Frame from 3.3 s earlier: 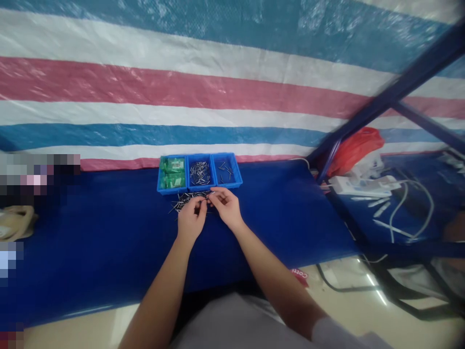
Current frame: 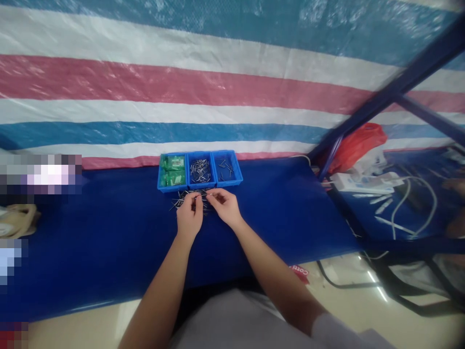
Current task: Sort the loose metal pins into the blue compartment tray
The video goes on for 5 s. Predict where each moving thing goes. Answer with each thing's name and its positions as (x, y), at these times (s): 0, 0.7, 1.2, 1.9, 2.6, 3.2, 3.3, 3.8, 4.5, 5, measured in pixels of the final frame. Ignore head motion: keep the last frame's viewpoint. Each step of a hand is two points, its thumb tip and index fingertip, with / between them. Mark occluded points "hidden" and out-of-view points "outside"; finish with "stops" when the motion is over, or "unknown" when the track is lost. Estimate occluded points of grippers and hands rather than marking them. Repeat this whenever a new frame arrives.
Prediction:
right hand: (207, 197)/(206, 194) (206, 198)/(205, 197) (208, 196)/(208, 196) (208, 194)/(208, 205) (205, 198)/(204, 200) (208, 196)/(205, 204) stops

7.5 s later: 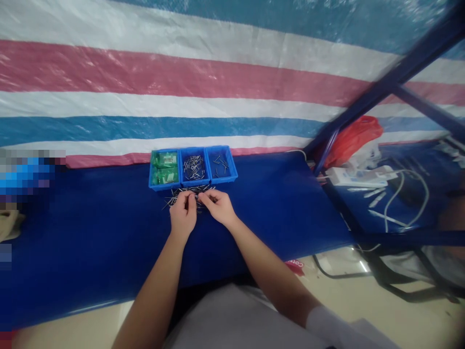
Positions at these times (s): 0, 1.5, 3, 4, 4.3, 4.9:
left hand: (193, 196)/(194, 195) (193, 196)/(194, 195) (191, 196)/(193, 206) (199, 199)/(199, 195) (195, 198)/(194, 196) (195, 197)/(195, 193)
right hand: (199, 195)/(200, 202) (200, 195)/(200, 202) (197, 199)/(197, 201) (201, 194)/(203, 182) (200, 195)/(201, 190) (200, 195)/(201, 190)

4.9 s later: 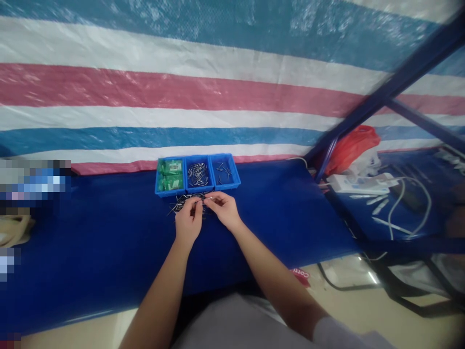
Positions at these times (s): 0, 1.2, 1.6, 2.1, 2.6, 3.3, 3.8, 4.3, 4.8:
left hand: (200, 203)/(200, 199) (199, 203)/(199, 208) (202, 204)/(201, 200) (201, 204)/(201, 207) (200, 202)/(199, 201) (197, 202)/(199, 210) (200, 204)/(201, 205) (200, 204)/(200, 209) (204, 205)/(204, 200)
right hand: (205, 201)/(206, 197) (204, 203)/(203, 201) (205, 202)/(203, 202) (206, 200)/(204, 209) (205, 203)/(203, 203) (203, 204)/(201, 201) (206, 200)/(204, 202) (203, 204)/(200, 203) (206, 200)/(208, 200)

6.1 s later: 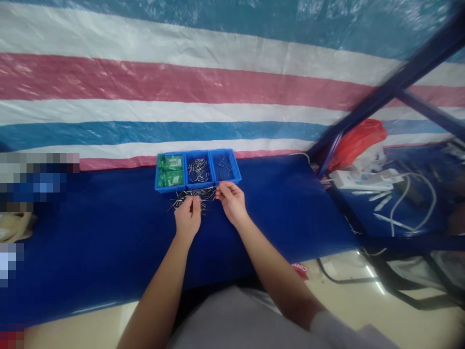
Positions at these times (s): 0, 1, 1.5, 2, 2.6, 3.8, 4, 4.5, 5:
right hand: (220, 185)/(220, 186) (208, 203)/(201, 201) (209, 202)/(202, 200) (206, 197)/(205, 187) (208, 195)/(209, 193) (206, 197)/(205, 197) (204, 199)/(204, 197) (208, 194)/(207, 196) (206, 197)/(205, 195)

